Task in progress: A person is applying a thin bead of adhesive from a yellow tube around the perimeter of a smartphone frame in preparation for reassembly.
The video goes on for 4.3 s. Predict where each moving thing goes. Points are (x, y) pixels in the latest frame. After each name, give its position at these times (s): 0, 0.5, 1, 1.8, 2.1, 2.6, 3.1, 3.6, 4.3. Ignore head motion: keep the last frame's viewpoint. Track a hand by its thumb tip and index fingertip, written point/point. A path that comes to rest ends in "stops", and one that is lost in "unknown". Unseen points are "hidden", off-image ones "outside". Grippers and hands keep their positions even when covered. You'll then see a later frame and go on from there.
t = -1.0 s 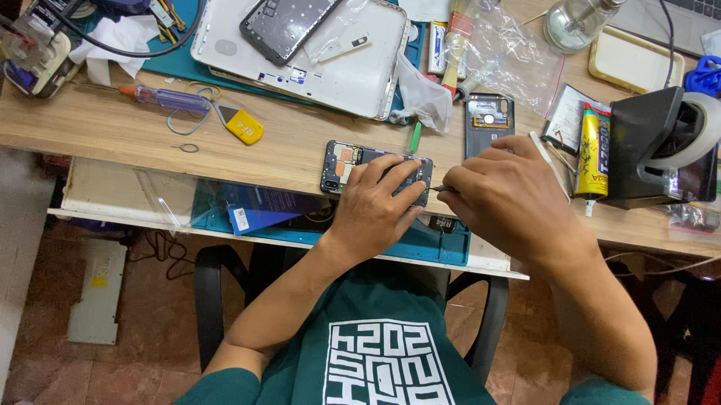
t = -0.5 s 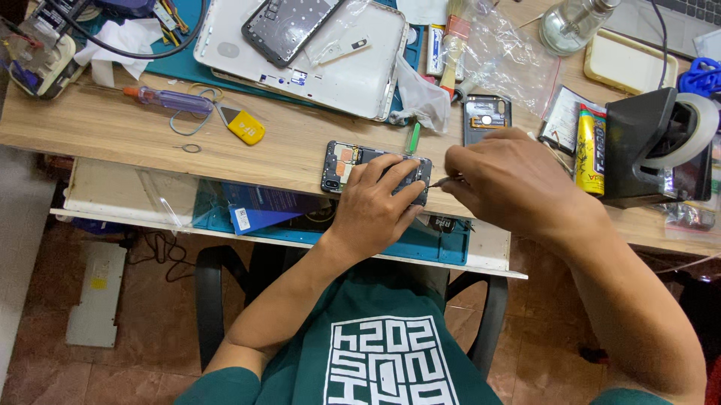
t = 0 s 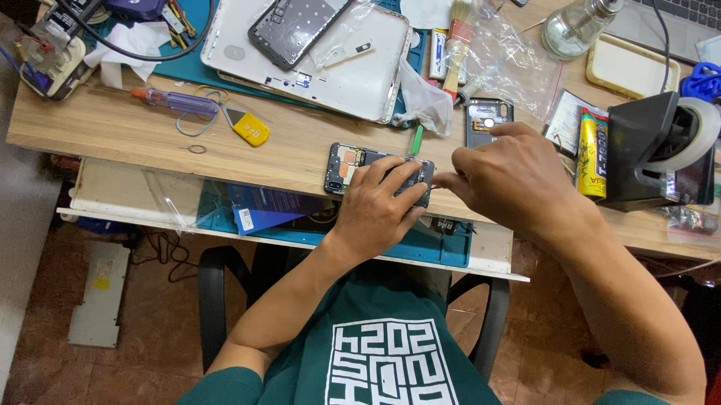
silver precision screwdriver: (436, 186) (442, 184) (447, 183) (562, 190) (552, 199) (546, 189) (477, 224) (478, 228) (481, 185)
left hand: (421, 209)/(425, 186) (422, 208)/(424, 187) (421, 208)/(423, 189) (425, 207)/(426, 187) (425, 208)/(426, 187) (425, 202)/(426, 169) (431, 205)/(438, 190) (390, 192)/(395, 206) (427, 167)/(431, 161)
right hand: (435, 178)/(475, 178) (435, 191)/(470, 181) (440, 198)/(434, 164) (553, 191)/(563, 182) (545, 195)/(554, 191) (536, 183)/(547, 180) (475, 230)/(487, 218) (472, 236)/(485, 223) (481, 194)/(492, 185)

